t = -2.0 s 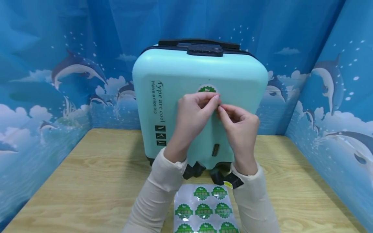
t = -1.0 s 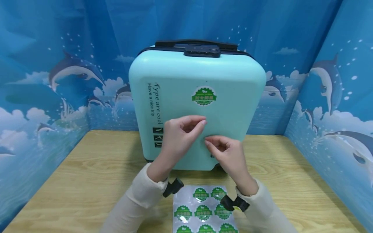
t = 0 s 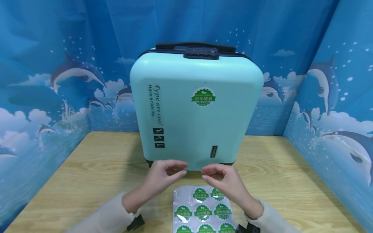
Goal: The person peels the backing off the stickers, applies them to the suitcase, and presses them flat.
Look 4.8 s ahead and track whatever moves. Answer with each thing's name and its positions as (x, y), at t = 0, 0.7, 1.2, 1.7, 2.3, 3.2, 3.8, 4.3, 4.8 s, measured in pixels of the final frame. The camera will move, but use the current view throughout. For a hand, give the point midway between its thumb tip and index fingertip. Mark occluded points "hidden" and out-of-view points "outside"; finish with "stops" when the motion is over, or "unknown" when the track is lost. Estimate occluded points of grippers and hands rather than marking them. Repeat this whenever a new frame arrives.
left hand: (187, 170) (177, 183) (172, 190) (172, 198) (169, 200) (174, 200) (178, 201) (178, 200) (179, 197)
right hand: (201, 174) (200, 189) (194, 197) (189, 204) (188, 209) (188, 207) (187, 206) (188, 206) (187, 203)

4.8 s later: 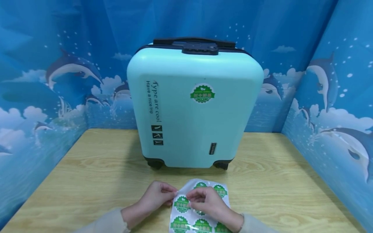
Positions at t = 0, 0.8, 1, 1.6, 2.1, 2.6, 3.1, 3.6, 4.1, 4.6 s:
white backing sheet of green stickers: (200, 208) (201, 205) (201, 205) (203, 202) (205, 197) (206, 197) (206, 196) (207, 195) stops
round green sticker: (182, 204) (183, 199) (184, 199) (185, 197) stops
left hand: (178, 195) (178, 189) (179, 189) (182, 188) (185, 190) (185, 192) stops

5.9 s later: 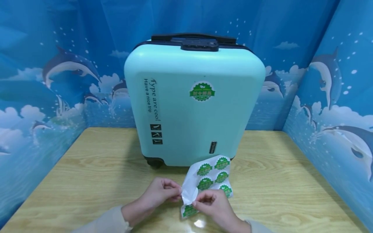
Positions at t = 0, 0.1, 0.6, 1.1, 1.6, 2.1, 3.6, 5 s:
white backing sheet of green stickers: (206, 184) (206, 184) (206, 192) (205, 197) (207, 201) stops
round green sticker: (189, 195) (189, 197) (192, 199) (194, 194) (195, 185) (194, 177) (196, 165) (188, 147)
left hand: (181, 191) (181, 191) (177, 189) (176, 190) (174, 189) (178, 178) (193, 175) (180, 149)
right hand: (193, 205) (193, 205) (196, 207) (200, 204) (200, 196) (198, 187) (196, 174) (203, 159)

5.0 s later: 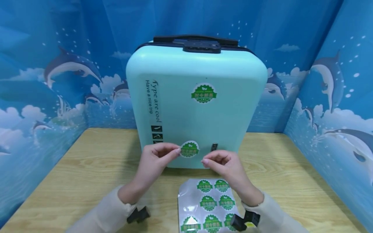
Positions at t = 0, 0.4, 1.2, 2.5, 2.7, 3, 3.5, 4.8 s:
round green sticker: (189, 149) (190, 141) (197, 130) (198, 121) (200, 119) (199, 118) (199, 116) (198, 114)
left hand: (181, 151) (180, 143) (185, 132) (189, 122) (190, 121) (190, 120) (190, 118) (190, 116)
right hand: (204, 161) (204, 151) (209, 130) (208, 123) (209, 121) (208, 120) (208, 118) (205, 117)

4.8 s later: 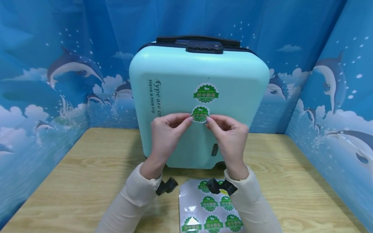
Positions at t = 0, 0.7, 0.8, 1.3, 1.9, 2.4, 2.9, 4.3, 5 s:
left hand: (192, 116) (192, 114) (192, 114) (191, 114) (190, 114) (190, 114) (189, 114) (198, 112) (206, 112)

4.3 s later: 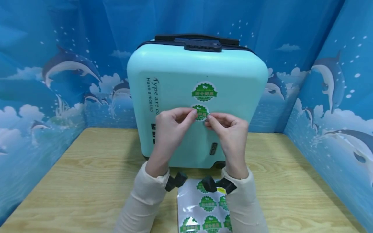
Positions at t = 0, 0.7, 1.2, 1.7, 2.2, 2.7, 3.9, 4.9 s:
left hand: (196, 111) (204, 112) (207, 112) (208, 113) (203, 116) (196, 128) (180, 170) (176, 203)
right hand: (207, 115) (207, 116) (208, 116) (211, 117) (207, 126) (205, 141) (203, 178) (196, 205)

